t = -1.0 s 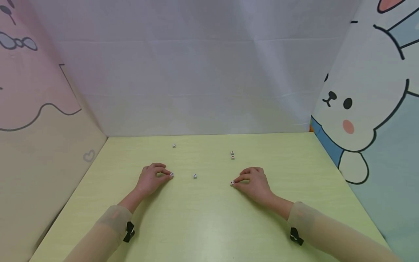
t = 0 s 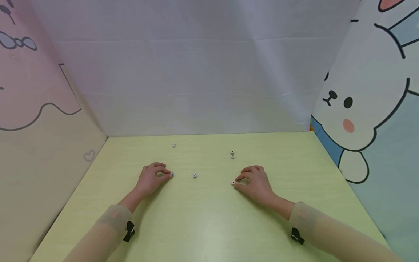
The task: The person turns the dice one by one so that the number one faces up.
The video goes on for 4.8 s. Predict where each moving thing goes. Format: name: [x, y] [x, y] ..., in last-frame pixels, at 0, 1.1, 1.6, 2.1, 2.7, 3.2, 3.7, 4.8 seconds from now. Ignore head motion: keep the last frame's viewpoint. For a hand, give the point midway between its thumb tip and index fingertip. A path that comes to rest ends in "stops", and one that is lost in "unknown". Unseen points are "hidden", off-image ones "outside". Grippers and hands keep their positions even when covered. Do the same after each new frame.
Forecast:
small white die: [233, 183] [234, 182] [234, 179] [242, 159] [239, 145] [234, 157] [233, 163] [234, 162]
right hand: [234, 185] [233, 185] [234, 182] [242, 162] [239, 148] [235, 159] [233, 164] [237, 161]

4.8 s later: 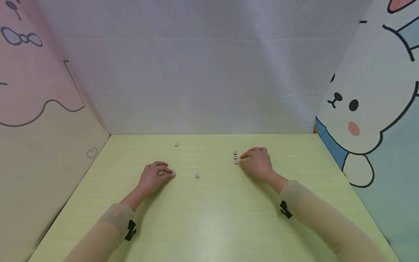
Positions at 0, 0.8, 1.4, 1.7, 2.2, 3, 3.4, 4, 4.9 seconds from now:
small white die: [197, 175] [197, 175] [197, 175] [197, 175] [197, 175] [197, 175] [198, 172] [222, 163] [236, 179]
right hand: [239, 160] [240, 164] [217, 177] [204, 176] [200, 175] [197, 176] [198, 172] [222, 164] [236, 180]

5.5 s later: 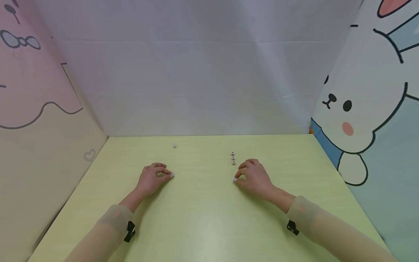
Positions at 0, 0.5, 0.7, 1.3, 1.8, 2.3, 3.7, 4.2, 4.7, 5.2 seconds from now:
small white die: [235, 180] [234, 182] [234, 182] [234, 182] [234, 181] [234, 181] [234, 159] [236, 172] [233, 180] [234, 183]
right hand: [235, 181] [234, 183] [234, 183] [238, 181] [235, 181] [234, 182] [235, 161] [236, 173] [234, 182] [235, 185]

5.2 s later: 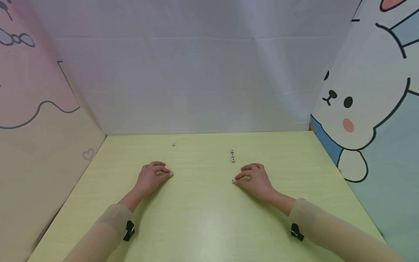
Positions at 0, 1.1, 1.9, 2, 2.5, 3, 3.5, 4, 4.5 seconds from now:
small white die: [234, 180] [236, 181] [236, 182] [236, 182] [236, 181] [239, 167] [238, 156] [235, 161] [234, 165]
right hand: [234, 182] [237, 182] [237, 183] [237, 183] [236, 183] [239, 169] [238, 159] [235, 163] [234, 166]

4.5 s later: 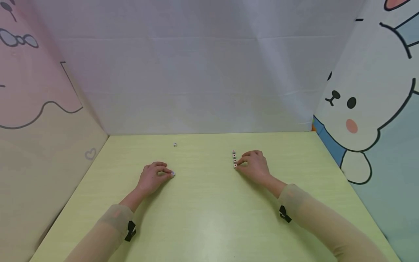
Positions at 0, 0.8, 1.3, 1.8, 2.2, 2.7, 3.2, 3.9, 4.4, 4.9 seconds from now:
right hand: [235, 167] [236, 167] [245, 160] [250, 164] [248, 177] [244, 187] [210, 165] [183, 146] [181, 148] [179, 153]

